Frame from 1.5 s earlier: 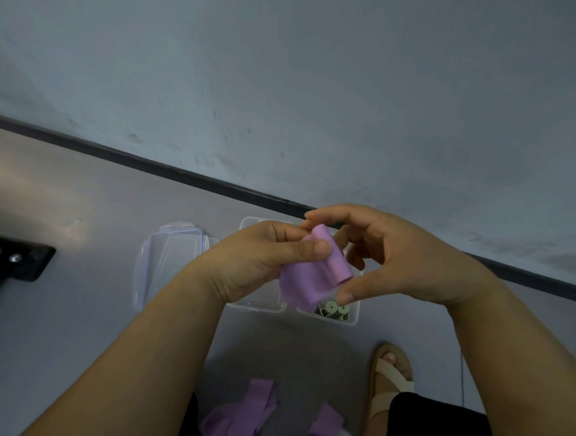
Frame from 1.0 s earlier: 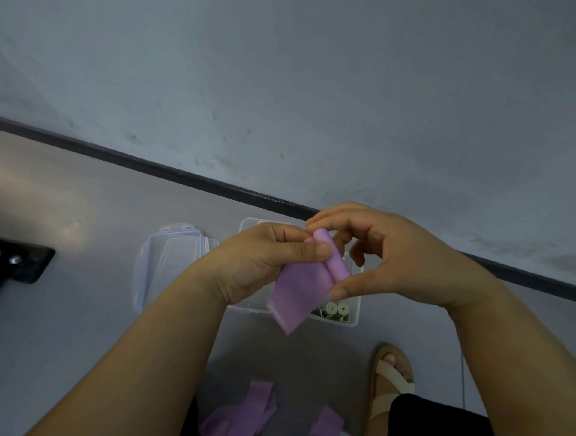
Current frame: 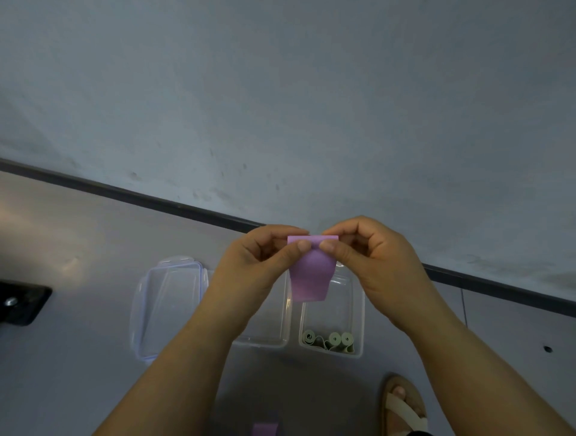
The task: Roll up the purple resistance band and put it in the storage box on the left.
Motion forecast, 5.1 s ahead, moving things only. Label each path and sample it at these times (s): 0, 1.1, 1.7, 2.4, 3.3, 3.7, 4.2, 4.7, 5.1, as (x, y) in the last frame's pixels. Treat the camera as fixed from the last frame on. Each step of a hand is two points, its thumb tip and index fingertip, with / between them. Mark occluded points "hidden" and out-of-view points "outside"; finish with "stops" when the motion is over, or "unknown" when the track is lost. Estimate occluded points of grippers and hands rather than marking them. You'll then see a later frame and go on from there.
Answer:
purple resistance band: (312, 263) (314, 264) (313, 267) (305, 303) (311, 309) (315, 316) (309, 313) (298, 279) (307, 271)
left hand: (305, 246)/(311, 234) (309, 254)/(311, 239) (307, 260)/(308, 234) (318, 283)/(329, 290) (319, 293)/(332, 298) (326, 300)/(335, 300) (323, 296)/(329, 299) (301, 257)/(319, 259) (301, 252)/(313, 238)
right hand: (320, 240)/(322, 237) (322, 255)/(319, 236) (324, 253)/(319, 235) (312, 332)/(289, 263) (320, 339)/(289, 269) (326, 347)/(293, 284) (317, 342)/(296, 276) (323, 262)/(304, 243) (322, 244)/(311, 241)

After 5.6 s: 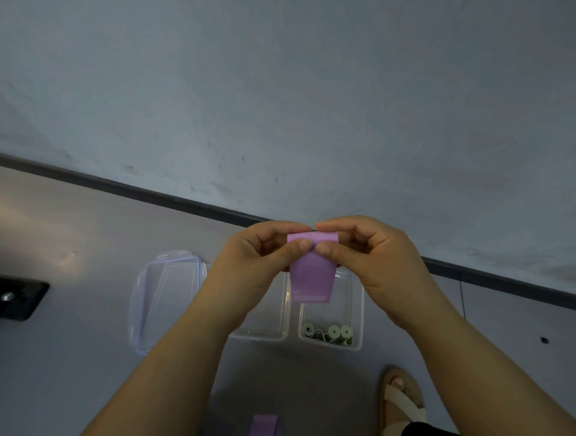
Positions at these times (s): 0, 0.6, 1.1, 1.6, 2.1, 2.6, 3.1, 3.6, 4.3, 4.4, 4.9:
purple resistance band: (312, 263) (315, 265) (310, 262) (314, 261) (307, 256) (311, 261) (307, 260) (306, 257) (303, 243) (304, 239) (308, 256)
left hand: (306, 242)/(311, 230) (308, 249)/(309, 221) (306, 249)/(308, 228) (308, 249)/(309, 226) (303, 250)/(307, 229) (307, 243)/(311, 230) (305, 252)/(306, 231) (302, 247)/(305, 235) (298, 247)/(301, 228) (300, 243)/(306, 233) (304, 259)/(314, 255)
right hand: (323, 245)/(317, 222) (329, 237)/(317, 229) (328, 237)/(315, 224) (324, 235)/(319, 228) (325, 235)/(312, 231) (320, 240)/(318, 227) (329, 232)/(313, 233) (317, 247)/(314, 231) (321, 249)/(315, 234) (317, 253)/(315, 234) (297, 296)/(301, 214)

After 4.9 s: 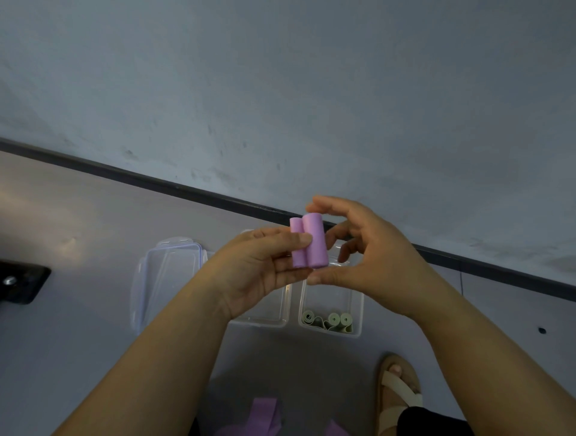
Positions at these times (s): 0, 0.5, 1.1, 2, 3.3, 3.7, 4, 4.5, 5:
purple resistance band: (311, 241) (316, 248) (318, 252) (318, 253) (320, 249) (320, 248) (317, 254) (317, 249) (287, 273)
left hand: (307, 243)/(317, 240) (310, 242)/(318, 245) (311, 248)/(319, 249) (321, 255)/(319, 253) (329, 257)/(326, 245) (319, 253)/(324, 240) (315, 258)/(321, 243) (319, 264)/(316, 251) (283, 277)/(290, 269)
right hand: (300, 280)/(305, 198) (302, 282)/(304, 213) (303, 284)/(306, 224) (300, 275)/(298, 225) (302, 272)/(312, 230) (301, 269)/(308, 224) (321, 243)/(316, 222) (325, 243)/(322, 228) (297, 273)/(291, 250)

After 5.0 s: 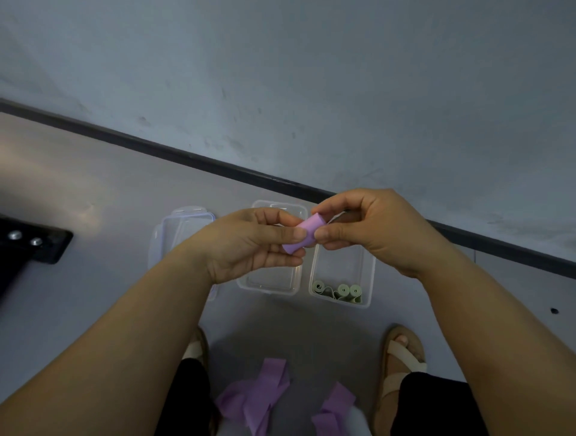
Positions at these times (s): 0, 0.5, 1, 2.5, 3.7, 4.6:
purple resistance band: (305, 233) (266, 273) (251, 274) (245, 278) (250, 280) (250, 280)
purple resistance band marked 10 LB: (256, 396) (256, 396) (256, 396) (256, 396) (251, 398) (267, 303)
left hand: (300, 238)/(307, 232) (233, 271)/(236, 273) (237, 271)/(235, 270) (237, 273)/(238, 272) (246, 337)/(245, 338) (247, 276)/(256, 282)
right hand: (314, 234)/(309, 211) (273, 274)/(271, 263) (251, 278)/(254, 273) (245, 282)/(247, 277) (276, 365)/(265, 354) (283, 309)/(284, 301)

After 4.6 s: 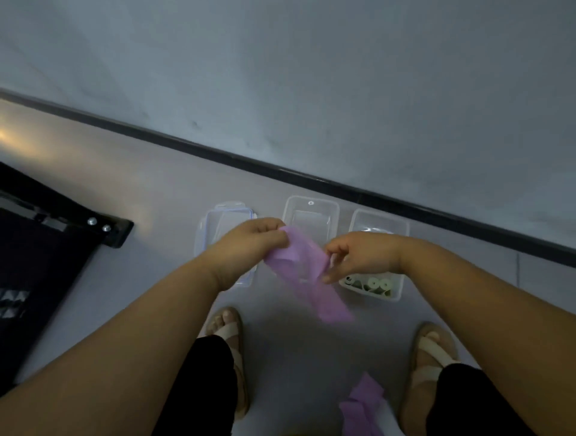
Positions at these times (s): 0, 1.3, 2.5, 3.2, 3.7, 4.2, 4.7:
purple resistance band marked 10 LB: (302, 269) (422, 208) (362, 185) (351, 154) (342, 159) (344, 161) (373, 178)
left hand: (287, 243)/(293, 251) (405, 203)/(399, 206) (359, 162)/(361, 153) (322, 111)/(328, 117) (257, 152)/(261, 152) (335, 156)/(338, 160) (356, 154)/(368, 155)
right hand: (316, 279)/(316, 273) (403, 189)/(404, 198) (365, 163)/(363, 167) (356, 214)/(356, 220) (393, 152)/(395, 174) (373, 166)/(373, 154) (377, 149)/(375, 146)

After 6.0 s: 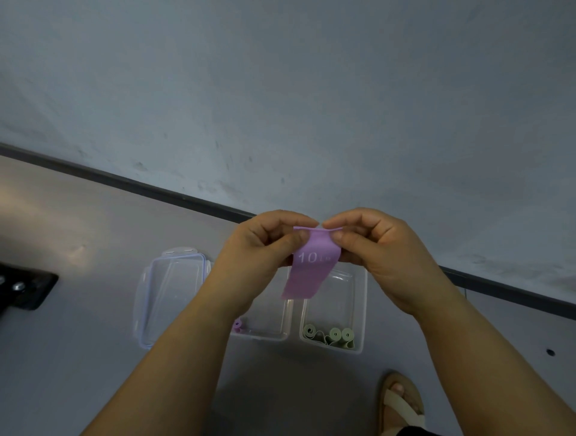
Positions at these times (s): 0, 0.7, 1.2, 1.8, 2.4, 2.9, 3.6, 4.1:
purple resistance band marked 10 LB: (313, 261) (306, 263) (310, 268) (310, 260) (305, 264) (305, 265) (309, 263) (299, 304)
left hand: (302, 234)/(315, 226) (308, 237)/(313, 227) (309, 237)/(315, 227) (312, 240)/(311, 225) (307, 239)/(309, 227) (310, 238)/(311, 229) (309, 237)/(308, 225) (306, 288)/(321, 283)
right hand: (330, 233)/(322, 227) (331, 236)/(318, 223) (322, 237)/(312, 231) (318, 238)/(315, 229) (315, 235)/(310, 232) (315, 241)/(314, 229) (316, 240)/(318, 228) (317, 323)/(281, 265)

